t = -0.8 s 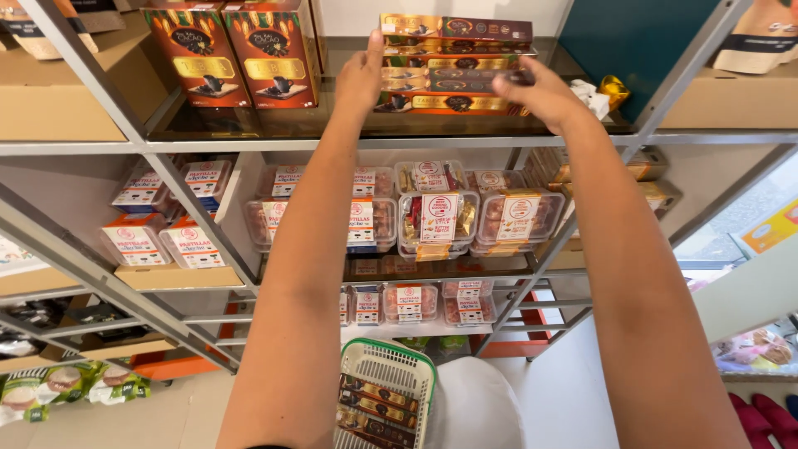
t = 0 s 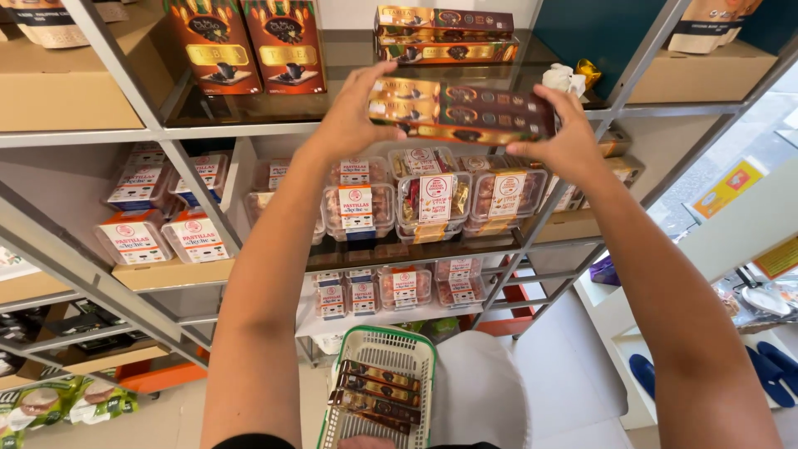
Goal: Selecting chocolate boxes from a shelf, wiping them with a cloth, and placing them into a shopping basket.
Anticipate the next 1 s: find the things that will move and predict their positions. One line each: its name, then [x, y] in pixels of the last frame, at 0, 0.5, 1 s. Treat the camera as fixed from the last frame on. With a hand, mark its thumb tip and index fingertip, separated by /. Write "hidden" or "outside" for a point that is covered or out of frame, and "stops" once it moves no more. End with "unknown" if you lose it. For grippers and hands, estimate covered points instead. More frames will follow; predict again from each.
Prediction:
stack of long brown and gold chocolate boxes: [461, 111] [449, 235] [447, 323]
left hand: [397, 140]/[395, 63] [398, 256]/[394, 185] [403, 343]/[392, 284]
right hand: [508, 154]/[535, 86] [487, 282]/[522, 226] [520, 327]/[523, 304]

